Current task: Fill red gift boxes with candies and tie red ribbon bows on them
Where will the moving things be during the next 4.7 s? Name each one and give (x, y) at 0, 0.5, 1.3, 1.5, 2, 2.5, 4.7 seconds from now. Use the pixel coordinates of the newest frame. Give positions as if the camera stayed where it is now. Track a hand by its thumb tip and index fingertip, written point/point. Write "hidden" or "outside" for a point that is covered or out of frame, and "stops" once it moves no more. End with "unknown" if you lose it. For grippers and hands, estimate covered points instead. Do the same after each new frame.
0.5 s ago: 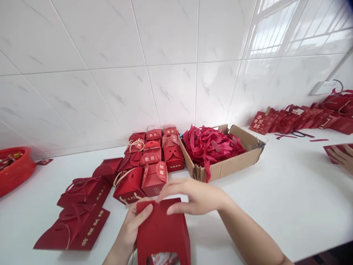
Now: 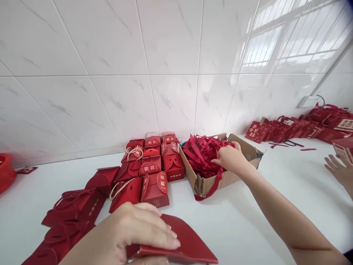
red gift box with window: (179, 241) (180, 220) (181, 199) (181, 202) (181, 207) (179, 211) (186, 207)
white illustrated wedding card: hidden hidden (205, 148) (198, 176) (188, 203) (184, 207) (186, 202)
right hand: (212, 158)/(219, 162) (200, 140)/(198, 140) (222, 148)/(223, 148) (213, 168)/(211, 166) (197, 190)/(190, 192) (194, 194)/(186, 196) (202, 174)/(202, 178)

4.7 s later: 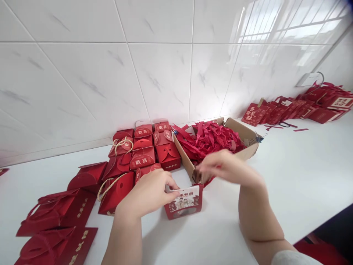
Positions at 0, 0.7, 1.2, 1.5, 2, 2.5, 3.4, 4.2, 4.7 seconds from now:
red gift box with window: (184, 205) (188, 199) (188, 199) (188, 200) (187, 203) (178, 203) (175, 204) (168, 207) (169, 210)
white illustrated wedding card: (184, 199) (188, 196) (187, 197) (187, 198) (187, 198) (180, 201) (182, 200) (187, 205) (189, 209)
red ribbon: hidden hidden (230, 141) (225, 142) (204, 154) (175, 179) (178, 171) (189, 174) (195, 166)
left hand: (180, 193)/(179, 199) (184, 189)/(183, 197) (183, 189)/(182, 196) (183, 189)/(180, 198) (181, 190)/(181, 198) (177, 193)/(174, 199) (177, 170)/(176, 176) (183, 171)/(186, 173) (178, 179)/(183, 169)
right hand: (200, 168)/(200, 172) (214, 142)/(205, 141) (229, 143)/(227, 143) (225, 146)/(221, 146) (202, 154)/(196, 150) (182, 177)/(175, 174) (183, 173)/(179, 169) (192, 179)/(187, 170) (199, 180)/(199, 180)

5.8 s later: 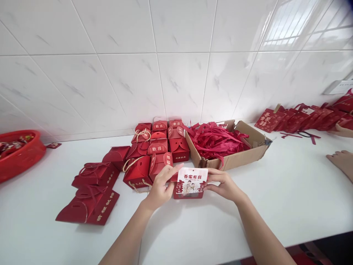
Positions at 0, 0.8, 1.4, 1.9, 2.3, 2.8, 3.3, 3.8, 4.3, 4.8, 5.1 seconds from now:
red gift box with window: (188, 188) (187, 188) (186, 188) (188, 189) (188, 191) (190, 190) (190, 193) (190, 194) (192, 196) (192, 198) (192, 200)
white illustrated wedding card: (191, 182) (190, 188) (189, 189) (190, 185) (190, 182) (189, 182) (190, 183) (190, 186) (191, 190) (191, 193) (191, 195)
red ribbon: hidden (210, 174) (197, 164) (198, 163) (196, 166) (204, 171) (203, 169) (204, 173) (206, 185) (215, 192) (203, 181)
left hand: (171, 179)/(182, 166) (170, 180)/(179, 173) (170, 180)/(180, 173) (176, 182)/(180, 171) (181, 176)/(179, 171) (182, 175)/(180, 171) (183, 177)/(182, 171) (183, 181)/(183, 177) (183, 190)/(185, 189) (209, 194)/(223, 187) (198, 170)/(201, 171)
right hand: (204, 187)/(202, 188) (215, 179)/(216, 179) (197, 164)/(195, 165) (194, 167)/(193, 166) (193, 168)/(193, 168) (206, 170)/(203, 170) (196, 181)/(190, 185) (194, 180)/(189, 183) (192, 188)/(209, 163) (195, 191)/(206, 178) (194, 190)/(205, 178)

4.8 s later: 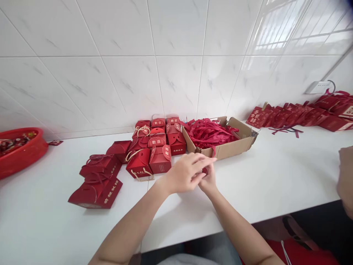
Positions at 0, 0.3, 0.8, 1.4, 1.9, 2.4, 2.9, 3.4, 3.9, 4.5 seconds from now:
red ribbon: (206, 171) (196, 163) (194, 167) (193, 170) (194, 171) (192, 171) (193, 175) (192, 176) (193, 174) (197, 168)
left hand: (200, 172)/(212, 165) (191, 152)/(194, 152) (190, 166)/(192, 165) (189, 170)/(190, 169) (187, 171)/(193, 166) (185, 171)/(190, 170) (185, 180)/(188, 174) (183, 179)/(179, 180) (183, 176)/(182, 171) (187, 172)/(189, 170)
right hand: (190, 172)/(199, 162) (189, 172)/(198, 163) (188, 175)/(195, 172) (187, 176)/(195, 174) (187, 177)/(195, 174) (188, 177)/(195, 174) (187, 178)/(196, 175) (187, 179)/(189, 175) (187, 177)/(191, 176) (193, 173)/(196, 173)

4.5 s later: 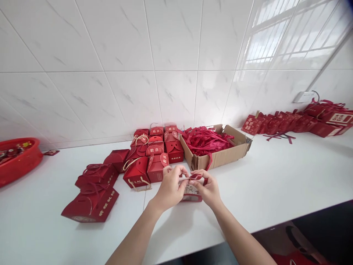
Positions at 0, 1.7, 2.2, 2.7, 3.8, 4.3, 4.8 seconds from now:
red gift box with window: (191, 192) (333, 140) hidden hidden hidden hidden hidden
white illustrated wedding card: (191, 188) (346, 139) hidden hidden hidden hidden hidden
dark red gift box with cord handles: (91, 205) (91, 205) (91, 205) (111, 214) (183, 197) (183, 207) (184, 211)
left hand: (185, 181)/(187, 178) (135, 194)/(132, 188) (89, 208)/(43, 212) (118, 216)/(105, 204) (166, 205)/(178, 208) (173, 221)/(184, 231) (168, 227)/(181, 241)
right hand: (190, 182)/(193, 182) (269, 185)/(279, 185) (268, 186)/(277, 188) (257, 191)/(264, 190) (203, 191)/(195, 190) (200, 195)/(189, 182) (203, 202)/(193, 184)

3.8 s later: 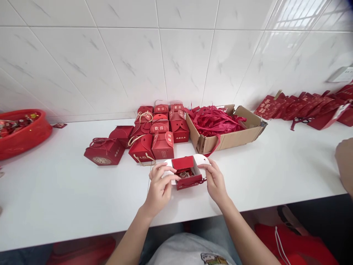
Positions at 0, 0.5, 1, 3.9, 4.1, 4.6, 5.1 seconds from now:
dark red gift box with cord handles: (186, 173) (186, 182) (187, 186) (183, 192) (182, 192) (183, 192) (186, 190)
left hand: (169, 179)/(181, 182) (176, 193)/(186, 202) (171, 197)/(183, 209) unknown
right hand: (207, 169)/(198, 167) (204, 172)/(194, 160) (206, 179)/(198, 162) (203, 204)/(198, 184) (203, 205)/(198, 185) (204, 204)/(198, 184) (209, 201)/(202, 181)

